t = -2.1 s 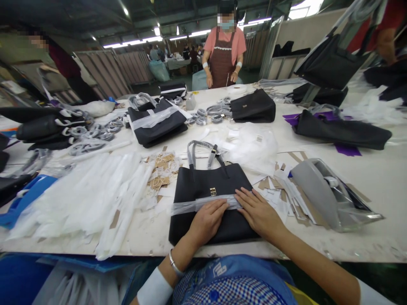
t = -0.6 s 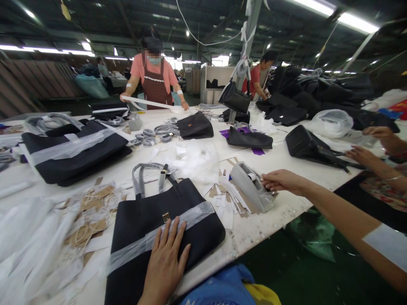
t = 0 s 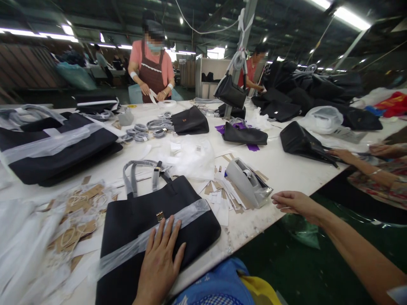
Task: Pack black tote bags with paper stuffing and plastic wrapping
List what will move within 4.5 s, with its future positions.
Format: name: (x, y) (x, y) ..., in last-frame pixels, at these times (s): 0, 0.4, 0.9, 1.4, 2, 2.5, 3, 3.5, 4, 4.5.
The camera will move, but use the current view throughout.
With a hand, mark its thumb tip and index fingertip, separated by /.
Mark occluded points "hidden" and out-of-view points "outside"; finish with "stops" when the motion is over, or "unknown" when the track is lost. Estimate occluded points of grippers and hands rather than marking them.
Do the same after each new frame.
right hand: (272, 195)/(271, 200) (255, 206)/(254, 209) (182, 217)/(172, 209) (192, 211)/(185, 193) (206, 225)/(200, 208) (259, 182)/(261, 185) (274, 188)/(271, 189) (248, 212)/(245, 209) (192, 208)/(186, 194) (197, 228)/(187, 212)

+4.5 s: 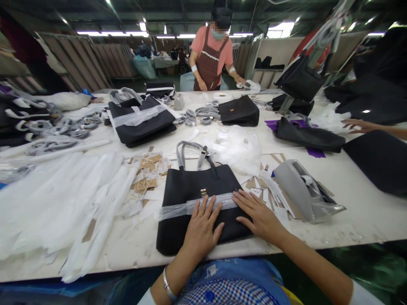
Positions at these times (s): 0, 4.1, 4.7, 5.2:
black tote bag with plastic band: (203, 206) hidden (212, 212) (216, 224)
white foam wrapping sheet: hidden (94, 186) (137, 182) (246, 186)
left hand: (222, 224)/(222, 203) (97, 209)/(82, 195) (152, 192)/(147, 179) (224, 205)/(220, 196)

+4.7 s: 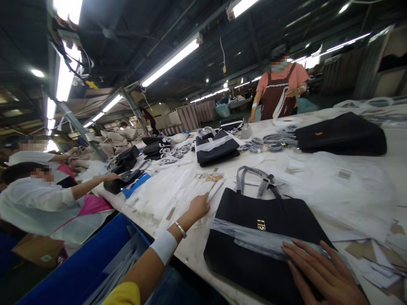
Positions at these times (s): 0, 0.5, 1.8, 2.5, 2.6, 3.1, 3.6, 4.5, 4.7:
black tote bag with plastic band: (264, 241) (264, 252) (268, 245) (264, 243) (268, 243) (273, 229) (260, 240) stops
white foam wrapping sheet: (202, 191) (321, 226) (312, 194) (308, 198) (321, 211) (316, 212) (315, 215) (309, 207) (310, 210)
left hand: (211, 204)/(209, 192) (275, 233)/(275, 225) (299, 191)/(297, 189) (290, 184)/(290, 184) (291, 184)/(290, 186) (292, 185)/(290, 186) (291, 186)/(291, 186) (293, 184)/(295, 186) (298, 192)/(296, 196)
right hand: (295, 270)/(282, 250) (307, 254)/(300, 233) (316, 223)/(323, 219) (328, 237)/(327, 234) (346, 248)/(343, 247) (352, 291)/(340, 278) outside (308, 231)/(314, 234) (301, 223)/(302, 225)

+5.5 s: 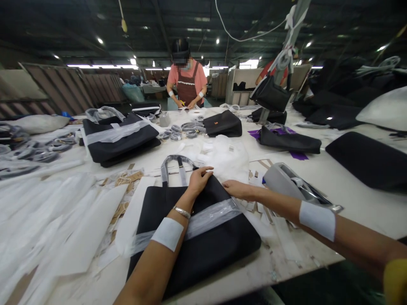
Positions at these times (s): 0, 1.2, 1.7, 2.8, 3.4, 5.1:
black tote bag with plastic band: (191, 229) (196, 219) (195, 210) (190, 226) (186, 206) hidden
white foam wrapping sheet: (223, 181) (230, 189) (231, 190) (234, 189) (234, 186) hidden
left hand: (212, 173)/(214, 169) (211, 167)/(214, 168) (215, 168)/(217, 169) (214, 172)/(216, 171) (226, 189)/(232, 185) (68, 230)/(93, 206)
right hand: (216, 192)/(218, 197) (253, 220)/(246, 220) (252, 226)/(242, 220) (237, 218)/(244, 192) (217, 219)/(229, 194) unknown

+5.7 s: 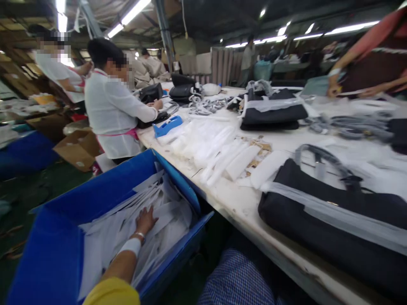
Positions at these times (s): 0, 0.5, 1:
black tote bag with plastic band: (337, 220) (346, 228) (353, 231)
left hand: (160, 207)/(157, 202) (260, 175)/(259, 170) (274, 159)/(273, 153)

